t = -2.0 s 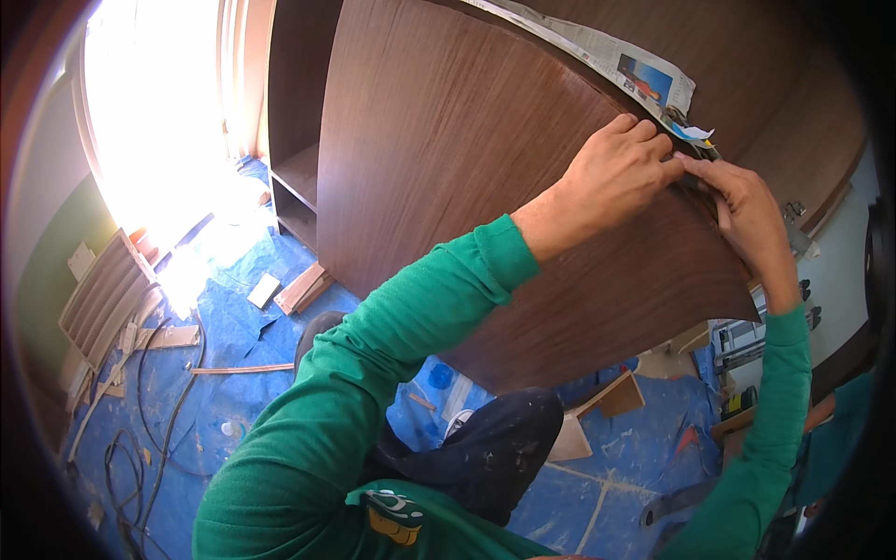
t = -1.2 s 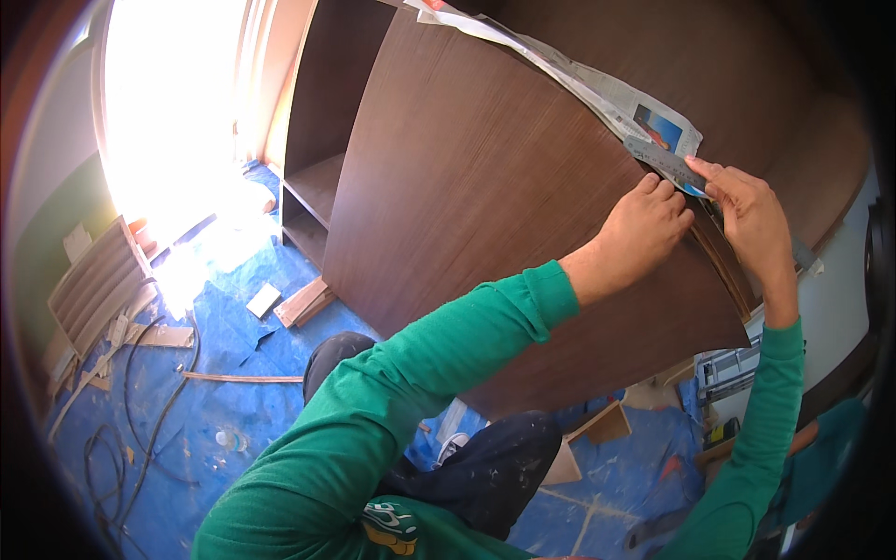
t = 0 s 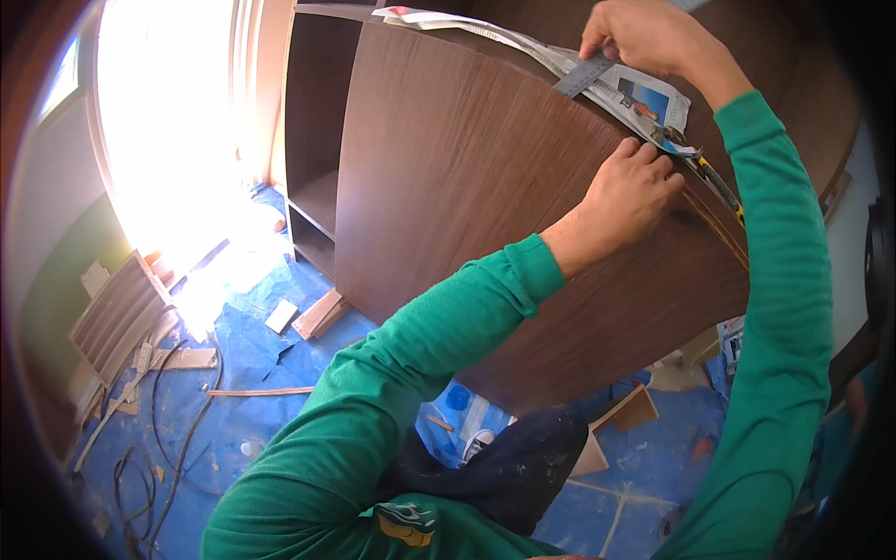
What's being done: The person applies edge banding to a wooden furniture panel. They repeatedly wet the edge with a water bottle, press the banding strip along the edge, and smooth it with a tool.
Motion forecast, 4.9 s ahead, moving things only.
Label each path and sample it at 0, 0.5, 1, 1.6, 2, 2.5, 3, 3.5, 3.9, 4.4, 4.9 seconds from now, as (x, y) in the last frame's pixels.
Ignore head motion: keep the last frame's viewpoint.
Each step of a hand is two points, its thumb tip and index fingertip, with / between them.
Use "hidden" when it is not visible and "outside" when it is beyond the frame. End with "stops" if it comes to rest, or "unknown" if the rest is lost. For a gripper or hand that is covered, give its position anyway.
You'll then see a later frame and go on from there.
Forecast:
steel ruler: (627, 46) (682, 104) (677, 97) (671, 103) (668, 107) (662, 102) (689, 127) (661, 53) (695, 93) (684, 114) (691, 106)
left hand: (659, 199)/(658, 184) (650, 199)/(652, 165) (653, 206)/(661, 170) (630, 191)/(637, 155) (634, 190)/(641, 155) (626, 183)/(639, 152) (626, 185)/(632, 157) (629, 188)/(639, 159) (638, 172)/(643, 161) (632, 177)/(637, 162) (633, 180)/(644, 160)
right hand: (616, 48)/(590, 44) (655, 99)/(632, 84) (646, 87)/(619, 77) (652, 87)/(628, 74) (646, 92)/(623, 79) (625, 86)/(604, 70) (654, 112)/(627, 96) (624, 67)/(603, 63) (661, 94)/(639, 86) (649, 104)/(628, 92) (640, 98)/(619, 89)

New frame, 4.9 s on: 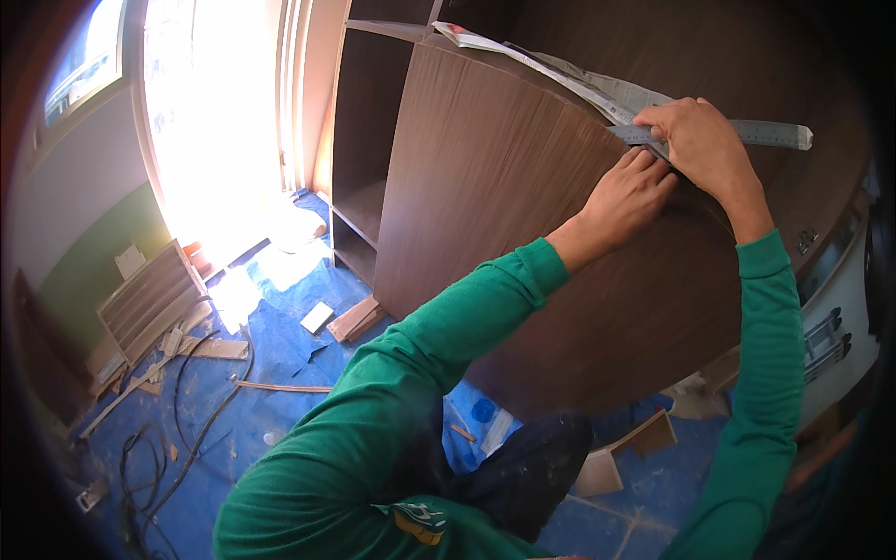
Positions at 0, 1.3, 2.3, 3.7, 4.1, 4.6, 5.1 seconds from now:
steel ruler: (711, 133) (688, 132) (705, 122) stops
clear plastic water bottle with blue label: (272, 438) (278, 448) (517, 113) (538, 87) (522, 87) (542, 94) (546, 99)
left hand: (658, 203)/(668, 185) (299, 447)/(275, 436) (533, 134)/(515, 85) (533, 112)/(536, 69) (523, 114)/(519, 72) (543, 123)/(545, 74) (546, 125)/(559, 77)
right hand: (665, 125)/(646, 117) (665, 119)/(647, 110) (651, 133)/(648, 135) (646, 121)/(643, 119) (656, 128)/(642, 122) (655, 121)/(650, 119) (656, 123)/(650, 122)

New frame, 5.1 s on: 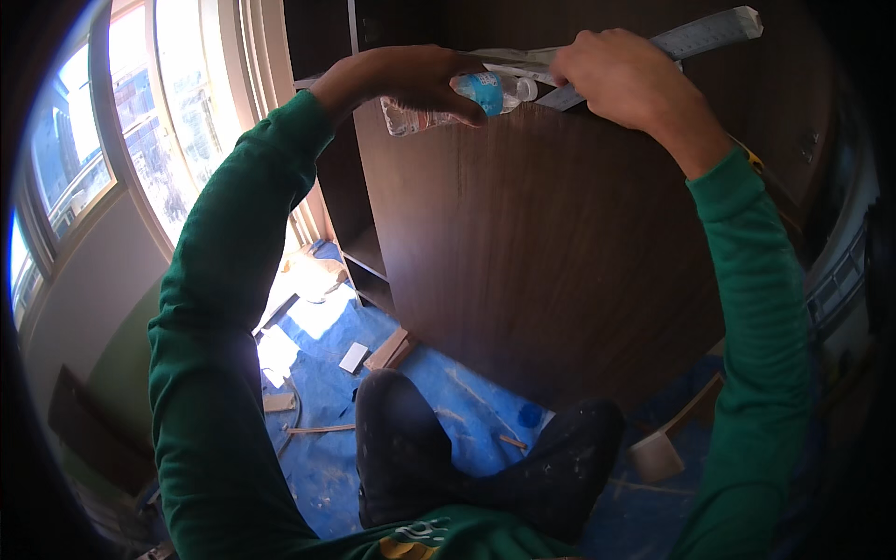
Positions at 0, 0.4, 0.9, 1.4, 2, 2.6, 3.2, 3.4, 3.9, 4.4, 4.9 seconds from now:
steel ruler: (647, 55) (651, 55) (646, 55) (625, 30) (624, 32) (635, 39) (647, 77) (625, 72) (562, 9) (600, 66) (566, 21)
clear plastic water bottle with blue label: (455, 101) (460, 99) (341, 273) (332, 479) (331, 482) (323, 477) (312, 470) stops
left hand: (479, 124)/(484, 70) (486, 123)/(485, 71) (357, 297)/(340, 268) (347, 477)/(326, 468) (349, 479)/(325, 472) (443, 322)/(435, 282) (586, 160)/(587, 119) (600, 159)/(591, 114) (597, 146)/(597, 114) (589, 135)/(587, 109) (600, 147)/(591, 113)
right hand: (591, 77)/(585, 79) (596, 78)/(587, 81) (598, 79)/(582, 79) (588, 59)/(591, 62) (582, 61)/(595, 65) (578, 73)/(589, 73) (599, 77)/(608, 76) (575, 74)/(586, 71) (533, 38)/(542, 40) (544, 73)/(555, 68) (526, 43)/(533, 42)

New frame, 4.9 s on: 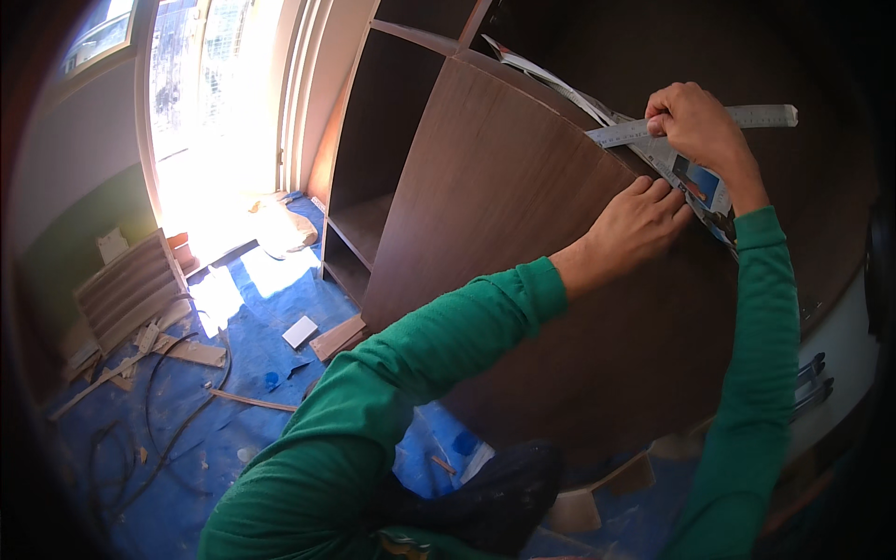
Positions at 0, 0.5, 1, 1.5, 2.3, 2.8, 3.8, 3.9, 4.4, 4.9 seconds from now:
steel ruler: (694, 122) (696, 114) (687, 131) (684, 129) (691, 138) (707, 152) hidden hidden (719, 175) (714, 173)
clear plastic water bottle with blue label: (245, 455) (245, 455) (245, 455) (245, 455) (245, 455) (245, 455) (245, 455) (245, 455) (253, 439) (406, 182)
left hand: (663, 238)/(674, 207) (645, 229)/(667, 173) (645, 234)/(658, 176) (641, 232)/(652, 177) (642, 233)/(655, 175) (648, 228)/(653, 190) (317, 367)/(295, 339) (239, 422)/(200, 394) (269, 440)/(252, 433) (424, 200)/(400, 168)
right hand: (651, 118)/(655, 120) (641, 121)/(646, 124) (645, 117)/(648, 123) (632, 121)/(637, 125) (632, 127)/(632, 133) (671, 143)/(676, 151) unknown

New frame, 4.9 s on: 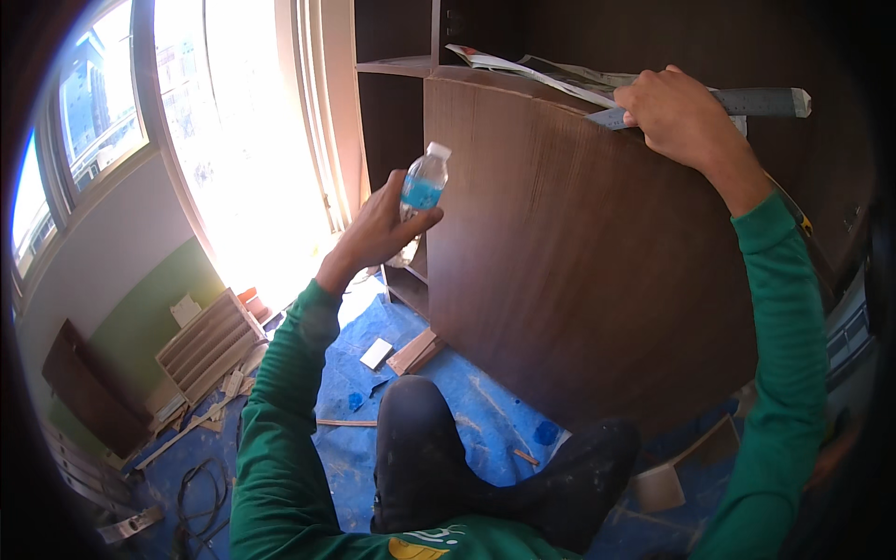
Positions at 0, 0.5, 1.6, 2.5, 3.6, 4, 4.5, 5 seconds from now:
clear plastic water bottle with blue label: (417, 203) (480, 108) (493, 108) (481, 106) (481, 104) (350, 304) (313, 481) (311, 478)
left hand: (438, 214)/(415, 191) (496, 131)/(489, 80) (496, 126)/(501, 78) (489, 128)/(489, 76) (492, 125)/(495, 75) (374, 325)/(354, 292) (327, 477)/(304, 467) (328, 473)/(304, 464)
right hand: (649, 114)/(643, 117) (641, 111)/(637, 110) (642, 111)/(637, 112) (640, 108)/(641, 108) (635, 99)/(639, 102) unknown

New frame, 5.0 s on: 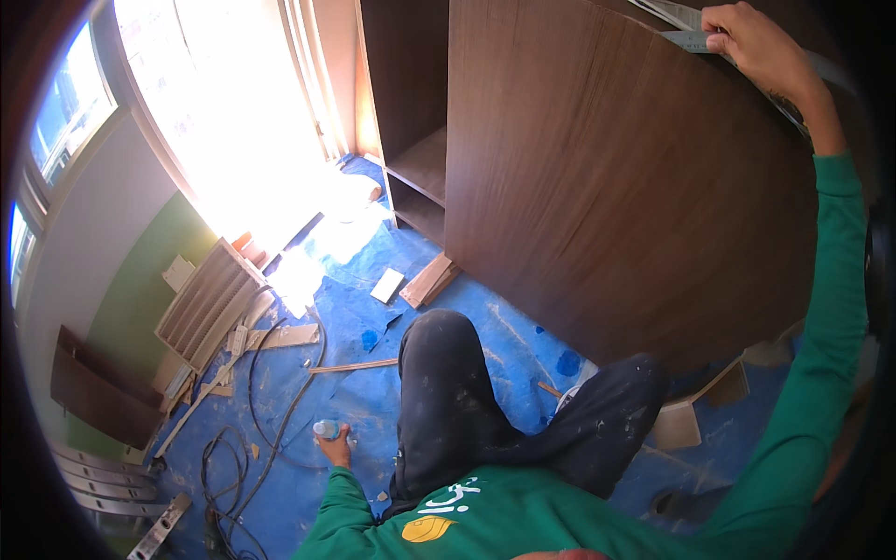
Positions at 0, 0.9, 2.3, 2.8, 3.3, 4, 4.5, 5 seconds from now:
steel ruler: (767, 52) (780, 56) (754, 42) (742, 8) outside (727, 1) (730, 9) outside
left hand: (347, 425)/(321, 419) (446, 304)/(435, 259) (665, 80)/(675, 46) (686, 98)/(674, 42) (685, 97)/(675, 46) (686, 97)/(673, 32) (687, 101)/(669, 48) (686, 101)/(670, 43)
right hand: (716, 36)/(723, 37) (714, 36)/(734, 43) (725, 30)/(731, 37) outside/(713, 6) outside outside/(676, 5) outside/(710, 12) outside

